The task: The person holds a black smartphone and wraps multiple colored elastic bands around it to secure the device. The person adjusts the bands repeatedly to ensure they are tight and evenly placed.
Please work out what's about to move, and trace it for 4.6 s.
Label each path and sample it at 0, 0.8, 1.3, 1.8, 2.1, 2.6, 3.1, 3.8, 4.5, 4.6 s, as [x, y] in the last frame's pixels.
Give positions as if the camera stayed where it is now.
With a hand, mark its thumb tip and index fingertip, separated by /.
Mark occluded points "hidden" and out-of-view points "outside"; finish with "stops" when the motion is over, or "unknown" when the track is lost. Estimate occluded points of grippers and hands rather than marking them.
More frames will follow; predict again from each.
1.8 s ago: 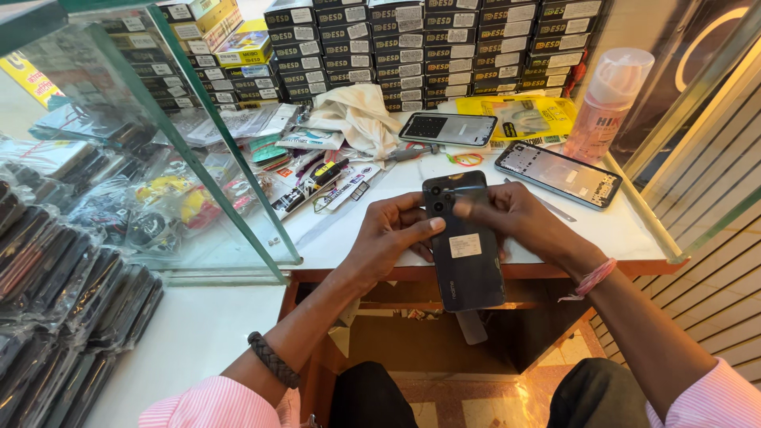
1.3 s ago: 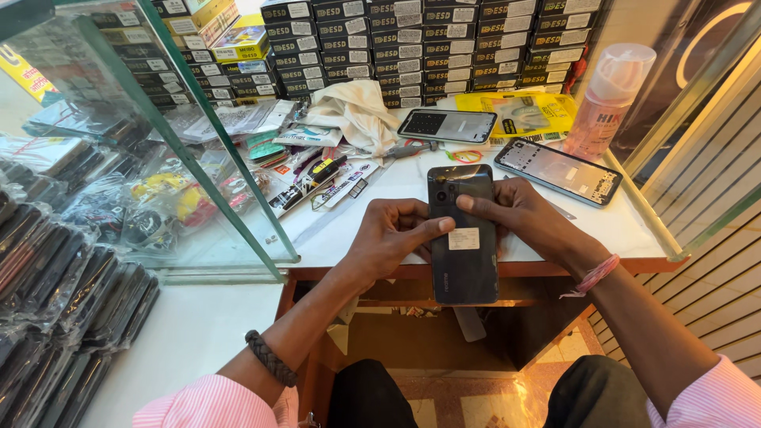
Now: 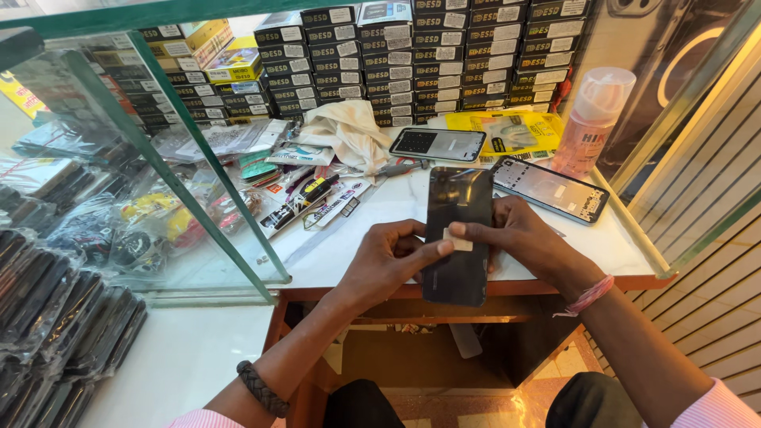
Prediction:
black smartphone: [458, 235] [468, 212] [469, 212] [474, 207] [469, 210] [463, 207] [458, 194] [460, 193] [452, 189] [452, 189]
left hand: [444, 247]/[436, 251] [451, 263]/[441, 258] [451, 261]/[443, 255] [440, 239]/[440, 246] [447, 249]/[444, 254] [446, 247]/[440, 257] [444, 241]/[442, 245] [442, 241]/[444, 247] stops
right hand: [458, 232]/[466, 241] [471, 205]/[474, 225] [471, 204]/[478, 228] [464, 227]/[469, 237] [465, 213]/[469, 238] [461, 205]/[468, 232] [457, 217]/[458, 236] [463, 204]/[461, 238] [454, 231]/[455, 247] [457, 222]/[457, 245]

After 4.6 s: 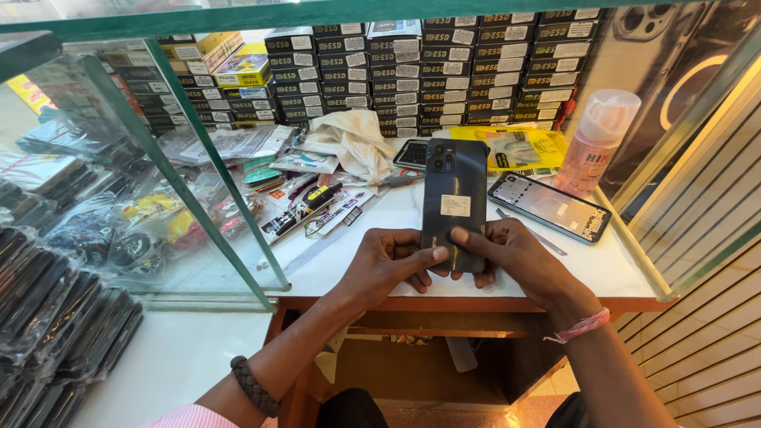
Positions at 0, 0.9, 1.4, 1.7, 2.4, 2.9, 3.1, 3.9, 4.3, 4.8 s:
black smartphone: [455, 204] [462, 208] [452, 199] [428, 227] [428, 228] [438, 220] [438, 219] [443, 220] stops
left hand: [440, 252]/[444, 256] [445, 269]/[445, 259] [437, 252]/[439, 249] [424, 233]/[428, 242] [426, 233]/[428, 237] [434, 238]/[437, 241] [431, 235]/[434, 251] [410, 217]/[428, 221] [413, 211]/[427, 221] [455, 274]/[451, 246]
right hand: [460, 238]/[458, 261] [485, 212]/[472, 247] [461, 256]/[455, 249] [457, 263]/[449, 260] [452, 252]/[450, 265] [457, 236]/[448, 252] [457, 238]/[448, 250] [464, 237]/[459, 257] [471, 237]/[460, 254] [477, 229]/[461, 242]

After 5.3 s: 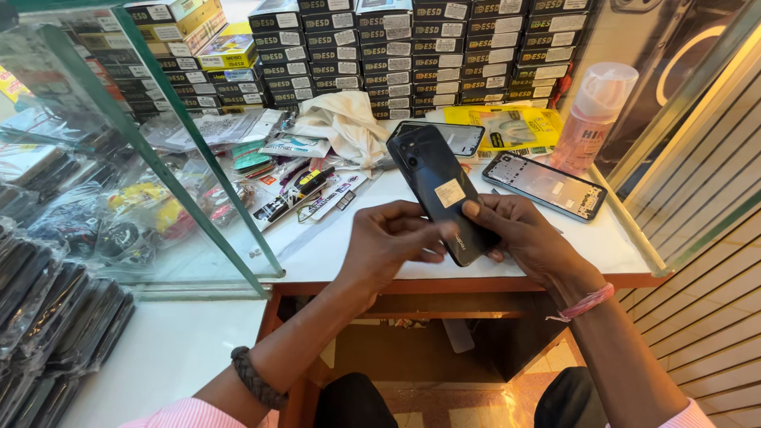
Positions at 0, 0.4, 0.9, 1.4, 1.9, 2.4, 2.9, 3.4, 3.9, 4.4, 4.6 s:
black smartphone: [444, 194] [411, 162] [469, 184] [505, 177] [501, 184] [512, 190] [512, 189] [481, 210] [476, 220] stops
left hand: [444, 226]/[440, 222] [394, 177]/[406, 172] [460, 232]/[452, 205] [523, 239]/[504, 186] [494, 236]/[502, 189] [450, 188]/[455, 166] [434, 162]/[435, 163] [441, 192]/[447, 193] [450, 193]/[453, 197] [430, 180]/[450, 185] [420, 163]/[434, 175]
right hand: [471, 205]/[459, 226] [487, 193]/[467, 180] [486, 186]/[451, 196] [550, 165]/[488, 170] [547, 171]/[485, 172] [548, 161]/[471, 162] [554, 157]/[487, 162] [488, 183]/[469, 195] [473, 196]/[462, 197] stops

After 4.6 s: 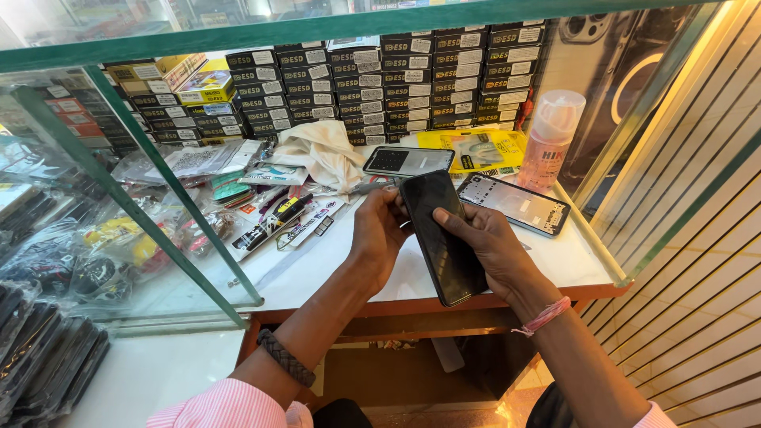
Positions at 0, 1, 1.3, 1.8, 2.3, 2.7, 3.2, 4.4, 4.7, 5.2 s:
black smartphone: [444, 237] [461, 226] [448, 244] [442, 270] [443, 276] [439, 250] [456, 241] [456, 236] [453, 231] [446, 235]
green rubber band: hidden [417, 200] [415, 193] [409, 232] [408, 246] [430, 205] [435, 206] [416, 180] [413, 182] [415, 194]
left hand: [391, 187]/[405, 198] [432, 213]/[421, 177] [429, 204]/[421, 173] [427, 232]/[432, 210] [423, 215]/[409, 242] [420, 203]/[415, 220] [395, 222]/[396, 246] [364, 187]/[398, 171] [389, 198]/[404, 167] [410, 188]/[392, 173]
right hand: [439, 214]/[431, 221] [467, 196]/[447, 203] [444, 218]/[434, 221] [429, 257]/[415, 248] [421, 256]/[421, 259] [432, 220]/[418, 232] [453, 196]/[443, 207] [466, 193]/[453, 198] [460, 190]/[452, 199] [456, 197]/[447, 200]

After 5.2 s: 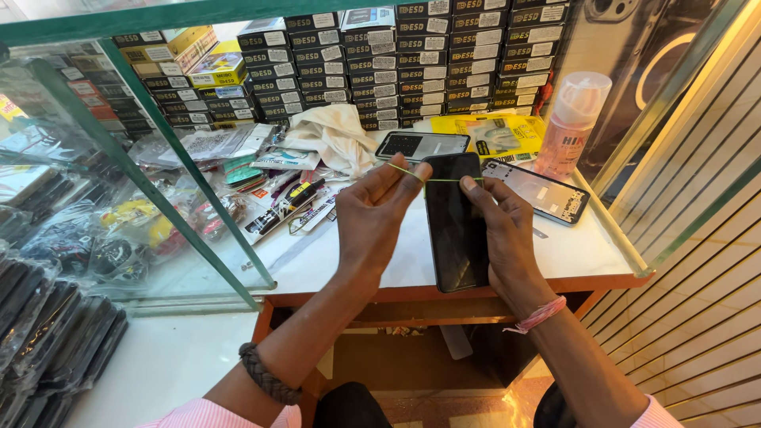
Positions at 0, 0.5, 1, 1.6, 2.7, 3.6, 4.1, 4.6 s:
black smartphone: [458, 222] [442, 251] [433, 274] [448, 247] [459, 236] [468, 218] [477, 203] [448, 214]
green rubber band: [426, 180] [419, 217] [402, 244] [426, 208] [436, 196] [450, 185] [471, 184] [436, 189]
left hand: [421, 174]/[402, 158] [419, 201]/[408, 208] [422, 211]/[399, 226] [387, 188]/[401, 187] [435, 230]/[413, 216] [417, 215]/[399, 243] [345, 177]/[381, 143] [376, 173]/[371, 143]
right hand: [469, 183]/[459, 186] [438, 218]/[427, 211] [416, 244]/[404, 236] [445, 204]/[435, 212] [464, 188]/[444, 195] [445, 219]/[442, 182] [452, 202]/[467, 177] [413, 227]/[442, 170]

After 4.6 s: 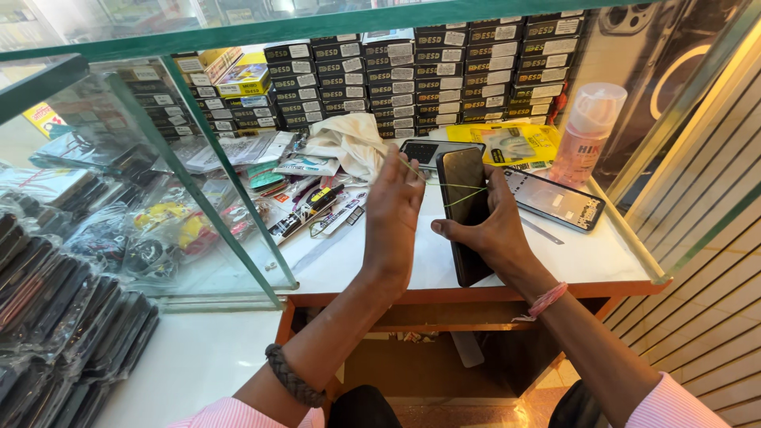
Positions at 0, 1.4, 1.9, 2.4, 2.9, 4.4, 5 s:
black smartphone: [467, 215] [460, 239] [451, 242] [446, 243] [447, 227] [443, 237] [442, 241]
green rubber band: [457, 191] [442, 222] [425, 232] [420, 233] [417, 223] [419, 235] [417, 239]
left hand: [401, 175]/[395, 147] [427, 195]/[432, 174] [396, 199]/[411, 206] [403, 200]/[416, 206] [395, 195]/[407, 198] [401, 178]/[415, 210] [407, 178]/[413, 209]
right hand: [434, 227]/[463, 173] [439, 266]/[449, 193] [437, 275]/[426, 205] [428, 267]/[434, 212] [428, 257]/[444, 199] [445, 270]/[438, 204] [441, 274]/[437, 204]

